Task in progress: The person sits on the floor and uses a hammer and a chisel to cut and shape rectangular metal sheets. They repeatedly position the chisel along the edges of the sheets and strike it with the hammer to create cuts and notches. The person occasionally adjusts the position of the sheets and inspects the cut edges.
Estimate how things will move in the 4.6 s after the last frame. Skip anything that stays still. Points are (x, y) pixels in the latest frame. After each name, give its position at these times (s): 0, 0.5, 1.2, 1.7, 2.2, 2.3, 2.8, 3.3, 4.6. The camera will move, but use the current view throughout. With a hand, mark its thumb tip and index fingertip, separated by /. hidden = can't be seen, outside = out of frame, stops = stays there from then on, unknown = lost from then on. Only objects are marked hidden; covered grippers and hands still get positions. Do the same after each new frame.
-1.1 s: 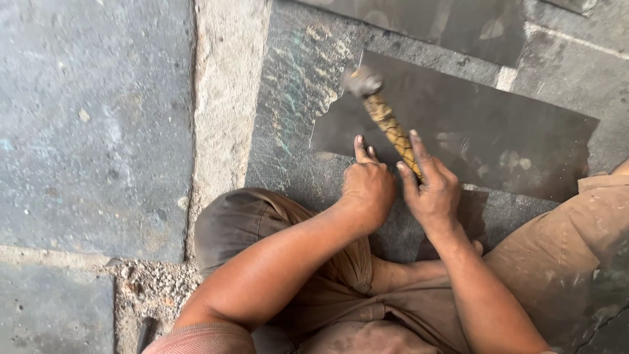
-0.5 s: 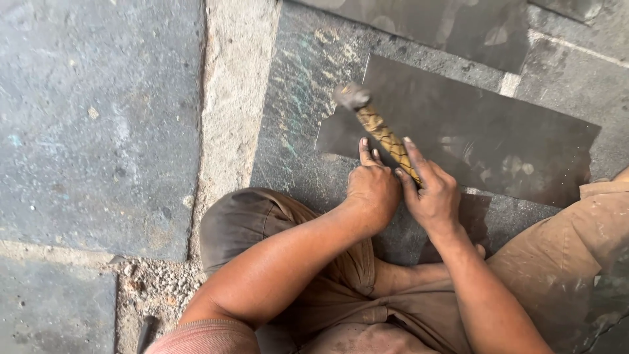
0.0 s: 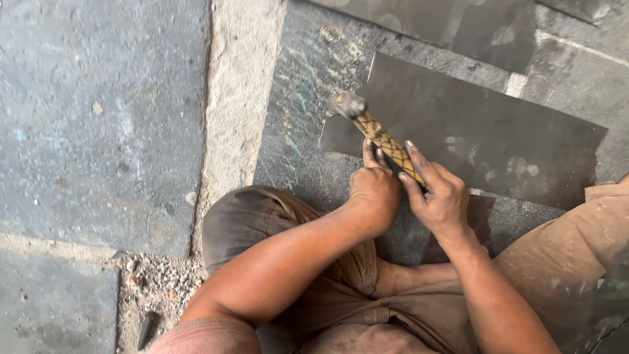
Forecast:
hammer with yellow patterned handle: (385, 144) (381, 145) (380, 159) (424, 104) (418, 90) (426, 91) (415, 124) (382, 243) (382, 251)
small reddish-brown metal template plate: (470, 226) (470, 226) (470, 226) (470, 226) (470, 226) (470, 226) (470, 226) (470, 226) (481, 196)
left hand: (383, 196)/(386, 162) (377, 203)/(382, 166) (378, 210)/(378, 180) (376, 194)/(377, 168) (373, 190)/(376, 160) (372, 187)/(377, 158) (377, 181)/(376, 155) (360, 99)/(348, 108) (327, 105)/(312, 95)
right hand: (402, 172)/(410, 141) (399, 168)/(402, 139) (400, 175)/(396, 146) (421, 139)/(437, 111) (414, 124)/(432, 97) (419, 125)/(438, 98) (412, 151)/(427, 126) (378, 254)/(380, 233) (499, 222)/(523, 214)

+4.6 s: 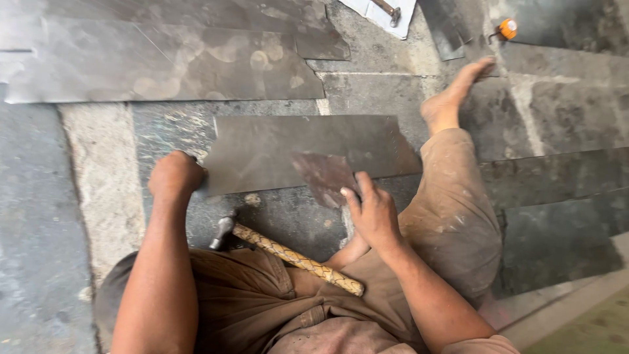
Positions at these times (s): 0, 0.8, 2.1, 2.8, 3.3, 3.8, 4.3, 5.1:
long gray metal sheet with notched ends: (310, 150) (301, 157) (341, 145) stops
small reddish-brown metal template plate: (326, 178) hidden (285, 145) (290, 154) stops
small dark metal chisel: (194, 159) hidden (227, 158) (250, 189) (242, 180) stops
left hand: (198, 169)/(185, 168) (216, 172)/(189, 170) (235, 163)/(228, 159) (249, 196)/(251, 177) (245, 194)/(249, 169) (248, 199)/(248, 169) (249, 197)/(251, 171) (243, 195)/(249, 168)
right hand: (344, 188)/(354, 176) (405, 156)/(409, 157) (328, 171)/(333, 155) (321, 196)/(320, 176) (322, 195)/(322, 177) (324, 196)/(325, 181) stops

